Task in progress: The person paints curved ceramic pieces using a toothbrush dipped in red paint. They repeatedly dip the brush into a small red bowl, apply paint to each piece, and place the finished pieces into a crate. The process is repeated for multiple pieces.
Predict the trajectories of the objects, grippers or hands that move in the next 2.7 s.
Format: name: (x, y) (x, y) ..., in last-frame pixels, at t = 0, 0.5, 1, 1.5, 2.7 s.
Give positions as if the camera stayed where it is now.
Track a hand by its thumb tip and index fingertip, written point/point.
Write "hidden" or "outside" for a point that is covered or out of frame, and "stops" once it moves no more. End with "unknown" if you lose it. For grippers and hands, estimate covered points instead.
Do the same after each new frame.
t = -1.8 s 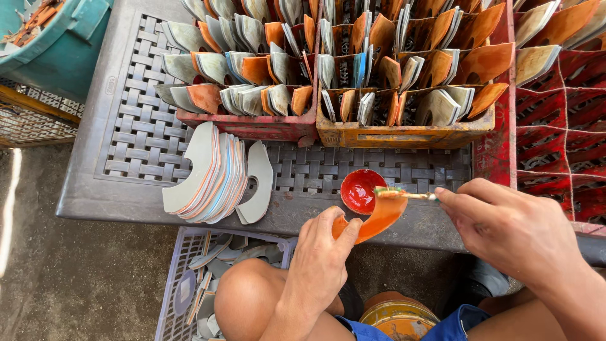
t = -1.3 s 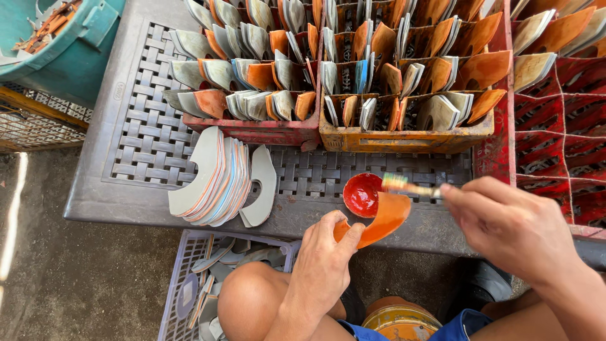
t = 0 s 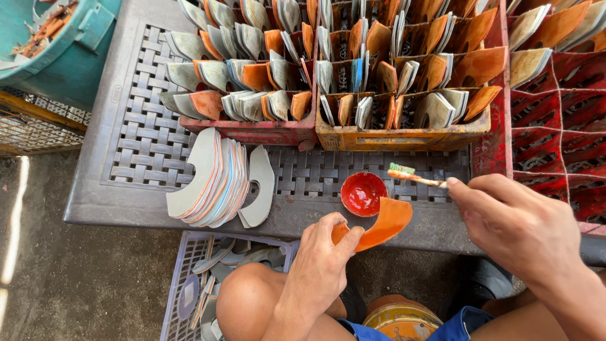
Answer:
green and white toothbrush: (424, 180) (405, 197) (391, 215) (417, 176) outside
glossy orange curved piece: (385, 224) (361, 208) (361, 207) (373, 213) (434, 236)
left hand: (346, 251)/(357, 227) (347, 246)/(343, 218) (350, 248)/(344, 219) (347, 250)/(350, 221) (409, 250)/(434, 225)
right hand: (463, 205)/(453, 193) (437, 223)/(430, 207) (426, 228)/(418, 212) (452, 199)/(444, 185) (474, 326)/(434, 301)

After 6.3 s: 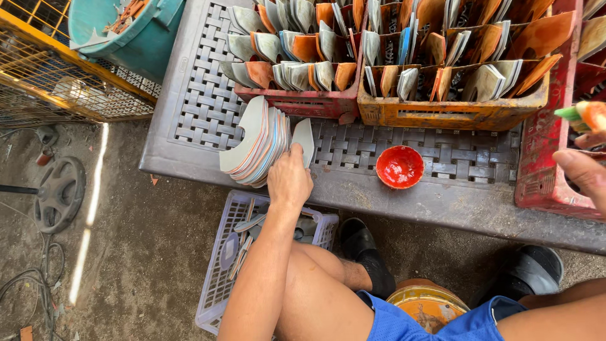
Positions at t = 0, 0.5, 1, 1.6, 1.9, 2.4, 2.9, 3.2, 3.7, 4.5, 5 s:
green and white toothbrush: (589, 119) (467, 178) (488, 182) (380, 128) (365, 149) (449, 156) (476, 158) (450, 168) (479, 157) (455, 180) (393, 220)
small stack of grey curved pieces: (304, 144) (401, 201) (420, 198) (274, 203) (299, 199) (403, 207) (431, 212) (424, 214) (429, 206) (345, 194) (340, 189)
mottled orange curved piece: hidden (377, 215) (428, 217) (358, 177) (334, 147) stops
left hand: (308, 171)/(299, 154) (383, 225)/(379, 207) (410, 223)/(409, 209) (264, 213)/(276, 208) (290, 210)/(302, 207) (405, 246)/(399, 207) (429, 260)/(422, 233) (431, 251)/(425, 231) (426, 230)/(412, 221) (344, 218)/(343, 232) (387, 226)/(366, 216)
right hand: (561, 157)/(576, 150) (436, 208)/(441, 182) (474, 195)/(463, 219) (371, 159)/(376, 137) (349, 172)/(356, 144) (417, 180)/(416, 147) (455, 174)/(437, 155) (432, 187)/(417, 161) (453, 175)/(443, 161) (469, 200)/(473, 176) (421, 243)/(415, 236)

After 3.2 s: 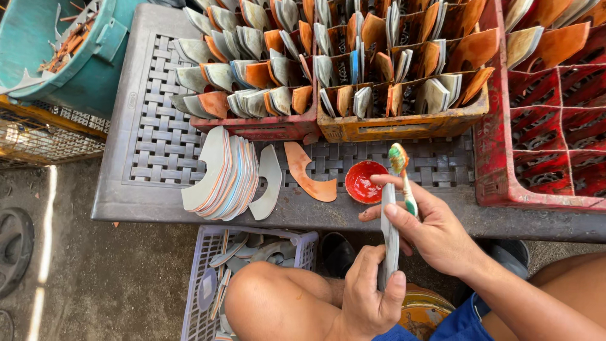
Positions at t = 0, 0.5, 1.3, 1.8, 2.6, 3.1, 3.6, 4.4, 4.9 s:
green and white toothbrush: (406, 185) (431, 171) (413, 195) (363, 239) (366, 225) (389, 198) (357, 235) (360, 232) (415, 222)
small stack of grey curved pieces: (389, 235) (393, 225) (312, 221) (305, 220) (294, 224) (291, 216) (295, 221) (313, 218) (311, 227)
left hand: (401, 273)/(394, 250) (394, 252)/(380, 240) (314, 247)/(315, 260) (356, 253)/(334, 244) (333, 261)/(324, 241) (334, 243)/(320, 239) (353, 252)/(327, 243) (349, 258)/(339, 252) (343, 266)/(337, 254)
right hand: (393, 207)/(375, 180) (411, 191)/(400, 176) (429, 214)/(429, 189) (392, 260)/(386, 253) (387, 248)/(384, 238) (410, 220)/(408, 210) (385, 258)/(379, 248) (391, 246)/(387, 241) (390, 260)/(389, 233)

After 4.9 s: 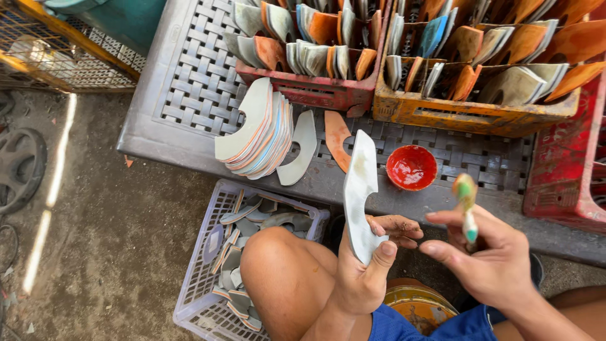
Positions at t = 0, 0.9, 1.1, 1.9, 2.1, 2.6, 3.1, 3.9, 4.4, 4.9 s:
green and white toothbrush: (468, 213) (549, 197) (550, 201) (466, 230) (473, 231) (471, 210) (473, 177) (528, 209) (460, 199) (487, 206)
small stack of grey curved pieces: (359, 197) (369, 202) (367, 202) (339, 203) (336, 203) (349, 203) (351, 204) (347, 195) (354, 197) (355, 196)
left hand: (391, 243)/(382, 230) (395, 251)/(389, 240) (393, 251)/(385, 240) (368, 256)/(360, 243) (366, 258)/(357, 244) (377, 260)/(368, 244) (380, 261)/(370, 244) (351, 236)/(367, 236) (358, 237)/(373, 236) (361, 235)/(374, 235)
right hand: (430, 248)/(435, 220) (514, 219)/(480, 226) (496, 239)/(482, 234) (461, 236)/(463, 214) (466, 237)/(470, 216) (472, 212)/(473, 203) (472, 183)/(492, 164) (559, 196)/(494, 186) (456, 221)/(462, 178) (460, 220)/(465, 222)

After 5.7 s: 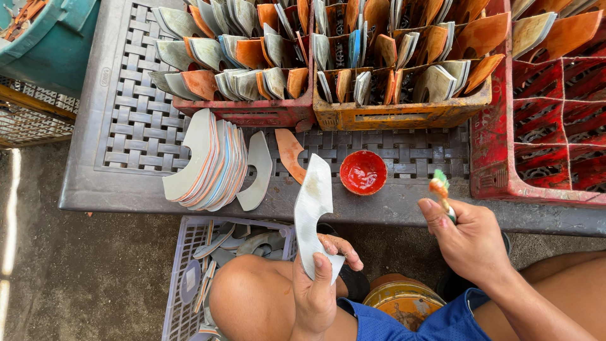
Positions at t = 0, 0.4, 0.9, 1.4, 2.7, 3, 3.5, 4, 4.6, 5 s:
green and white toothbrush: (444, 201) (431, 198) (442, 205) (444, 210) (392, 236) (382, 241) (404, 238) (383, 246) (414, 230) (420, 227)
small stack of grey curved pieces: (311, 214) (310, 214) (311, 214) (313, 215) (329, 210) (331, 211) (298, 212) (335, 214) (284, 212) (346, 217)
left hand: (319, 255)/(334, 250) (320, 255)/(335, 250) (320, 254)/(335, 250) (321, 254)/(335, 250) (384, 249)/(354, 237) (375, 245)/(355, 241) (346, 235)/(329, 233) (381, 253)/(359, 246) (334, 233)/(315, 231) (402, 291)/(369, 247)
right hand: (425, 208)/(438, 234) (429, 214)/(437, 239) (419, 222)/(434, 243) (426, 213)/(439, 244) (387, 270)/(377, 223) (379, 280)/(370, 230) (389, 270)/(373, 240) (383, 280)/(362, 238) (400, 264)/(383, 234) (400, 255)/(394, 237)

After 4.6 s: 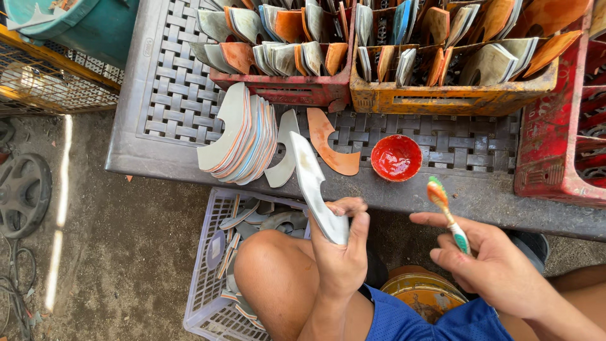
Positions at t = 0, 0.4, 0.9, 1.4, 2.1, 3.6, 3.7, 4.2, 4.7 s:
green and white toothbrush: (450, 219) (456, 216) (467, 190) (439, 195) (406, 153) (446, 160) (427, 184) (523, 150) (409, 165)
small stack of grey curved pieces: (312, 189) (379, 199) (307, 188) (323, 201) (308, 200) (312, 197) (315, 197) (324, 192) (364, 191)
left hand: (364, 215)/(344, 211) (434, 281)/(401, 232) (296, 236)/(333, 223) (286, 258)/(316, 222) (268, 259)/(302, 229) (286, 245)/(307, 227) (289, 240)/(310, 226) (294, 224)/(320, 215) (340, 225)/(366, 222)
right hand: (431, 253)/(414, 220) (432, 243)/(426, 224) (480, 209)/(463, 185) (451, 227)/(449, 203) (441, 168)/(439, 163) (481, 178)/(476, 166) (455, 200)/(457, 191) (532, 181)/(505, 169) (437, 201)/(428, 173)

